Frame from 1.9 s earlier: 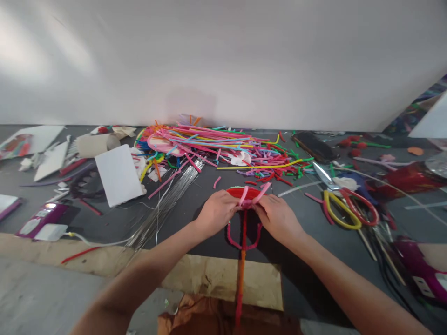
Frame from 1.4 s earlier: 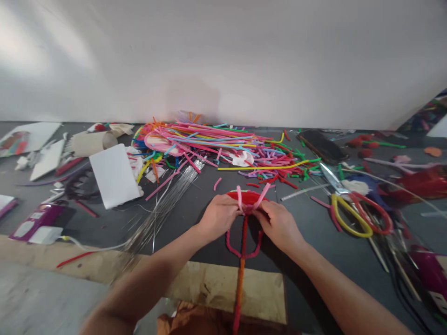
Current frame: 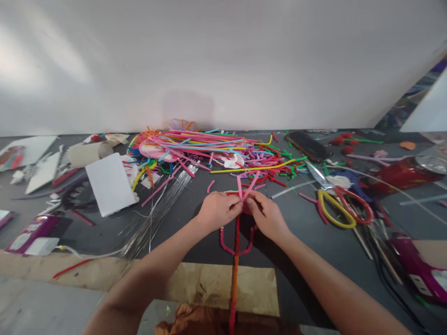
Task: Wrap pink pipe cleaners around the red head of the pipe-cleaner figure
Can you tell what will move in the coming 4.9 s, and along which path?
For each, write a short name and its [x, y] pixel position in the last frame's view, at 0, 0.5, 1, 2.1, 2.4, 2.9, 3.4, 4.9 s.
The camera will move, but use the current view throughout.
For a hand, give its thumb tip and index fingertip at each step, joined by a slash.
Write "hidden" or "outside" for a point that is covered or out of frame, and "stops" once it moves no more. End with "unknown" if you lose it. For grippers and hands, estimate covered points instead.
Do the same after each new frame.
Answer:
pink pipe cleaner: [242, 199] [241, 204] [239, 207] [242, 206] [243, 206] [242, 206] [243, 210] [231, 207]
left hand: [239, 202]/[235, 211] [232, 201]/[232, 205] [227, 199]/[226, 203] [236, 209]/[236, 209] [235, 206]/[235, 209] [234, 206]/[240, 207] [235, 208]/[241, 211] [212, 202]/[213, 204]
right hand: [248, 200]/[241, 195] [248, 201]/[245, 201] [246, 210]/[244, 213] [248, 212]/[244, 213] [248, 211]/[244, 210] [255, 211]/[245, 213] [292, 195]/[286, 195] [254, 216]/[240, 211]

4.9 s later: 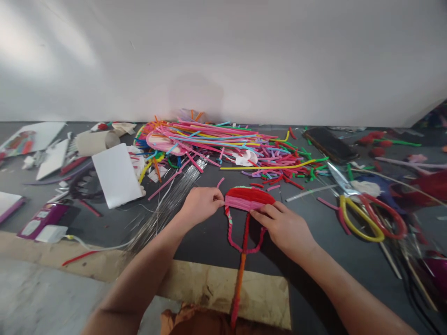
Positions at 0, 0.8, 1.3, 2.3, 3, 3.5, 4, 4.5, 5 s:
red and pink pipe-cleaner figure: [248, 210] [248, 211] [249, 210] [250, 208] [250, 209] [250, 208] [249, 206] [256, 207] [264, 206]
pink pipe cleaner: [241, 207] [242, 207] [246, 206] [250, 207] [253, 208] [253, 207] [252, 205] [257, 206] [264, 205]
left hand: [221, 200]/[222, 202] [221, 201]/[221, 201] [241, 236]/[249, 223] [255, 247]/[252, 211] [254, 241]/[254, 210] [253, 238]/[251, 206] [252, 236]/[251, 204] [250, 234]/[255, 206] [255, 234]/[255, 201]
right hand: [266, 219]/[251, 211] [265, 219]/[251, 212] [261, 219]/[250, 212] [275, 222]/[260, 215] [280, 218]/[278, 221] [277, 218]/[273, 210] [276, 216]/[270, 204] [275, 218]/[276, 211] [286, 220]/[286, 210]

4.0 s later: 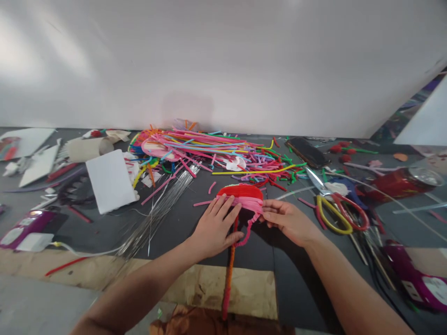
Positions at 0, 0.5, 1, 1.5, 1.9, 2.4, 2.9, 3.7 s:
red and pink pipe-cleaner figure: [239, 207] [244, 207] [251, 205] [271, 197] [256, 208] [240, 202] stops
pink pipe cleaner: [242, 206] [246, 206] [251, 204] [269, 194] [255, 206] [239, 200] stops
left hand: [242, 234]/[241, 205] [240, 234]/[244, 207] [245, 232]/[243, 201] [246, 224]/[251, 228] [254, 248]/[257, 239] [253, 235]/[251, 230] [253, 235]/[250, 229] [248, 236]/[245, 221]
right hand: [262, 214]/[257, 204] [261, 215]/[262, 209] [269, 215]/[270, 207] [296, 215]/[293, 206] [281, 216]/[277, 210] [269, 206]/[262, 203] [266, 204]/[263, 208] [263, 205]/[260, 201]

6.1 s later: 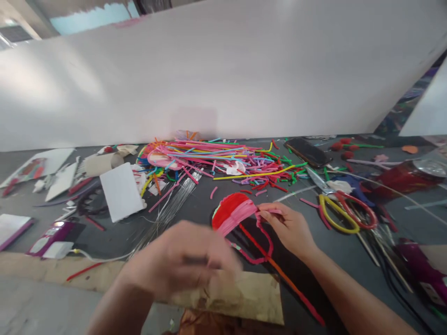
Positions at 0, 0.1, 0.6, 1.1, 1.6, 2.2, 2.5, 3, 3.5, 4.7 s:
red and pink pipe-cleaner figure: [240, 223] [237, 230] [232, 234] [232, 232] [232, 234] [231, 233] [231, 234] [231, 234] [231, 239] [252, 195]
pink pipe cleaner: [237, 221] [232, 230] [229, 234] [230, 234] [230, 235] [229, 235] [229, 235] [230, 236] [229, 240] [251, 194]
right hand: [263, 211]/[258, 210] [259, 215]/[254, 214] [256, 223]/[251, 221] [256, 226]/[247, 227] [259, 211]/[257, 216] [257, 212]/[258, 219] [257, 219]/[255, 220] [259, 218]/[256, 221] [267, 204]/[257, 219] [279, 199]/[274, 202]

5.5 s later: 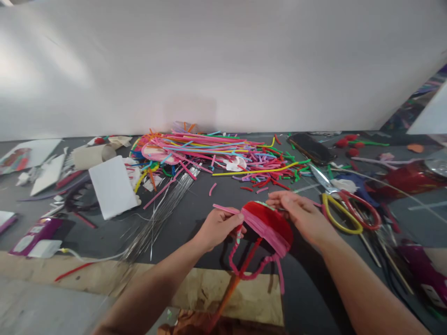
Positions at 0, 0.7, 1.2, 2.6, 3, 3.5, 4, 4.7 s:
pink pipe cleaner: [261, 234] [262, 234] [262, 233] [252, 225] stops
left hand: [246, 214]/[243, 223] [241, 211]/[239, 218] [239, 216]/[236, 219] [240, 210]/[235, 214] [240, 209]/[235, 212] [242, 212]/[243, 210] [242, 210]/[237, 212] [245, 216]/[242, 213]
right hand: [278, 198]/[269, 198] [264, 213]/[258, 202] [264, 212]/[259, 201] [257, 227]/[257, 196] stops

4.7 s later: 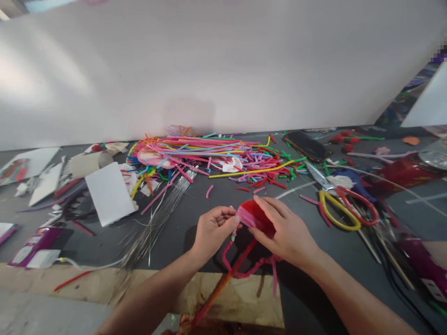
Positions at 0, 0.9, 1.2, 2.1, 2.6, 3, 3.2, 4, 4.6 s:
red and pink pipe-cleaner figure: [256, 234] [255, 234] [255, 234] [250, 230] [249, 227] [255, 228] [247, 222] [252, 218] [255, 217]
pink pipe cleaner: [248, 224] [247, 224] [247, 223] [246, 220] [244, 218] [245, 220] [247, 219] [252, 217] [255, 215]
left hand: [240, 217]/[238, 215] [242, 221]/[240, 217] [242, 221]/[240, 218] [239, 218]/[237, 215] [239, 216]/[238, 216] [239, 218]/[237, 218] [234, 212]/[232, 214] [235, 214]/[231, 205] [232, 217]/[230, 212]
right hand: [254, 225]/[252, 196] [254, 224]/[253, 197] [254, 225]/[253, 197] [251, 227]/[249, 202] [243, 238]/[233, 235] [236, 245]/[224, 240] [262, 219]/[254, 205] [268, 201]/[263, 193] [271, 198]/[266, 191]

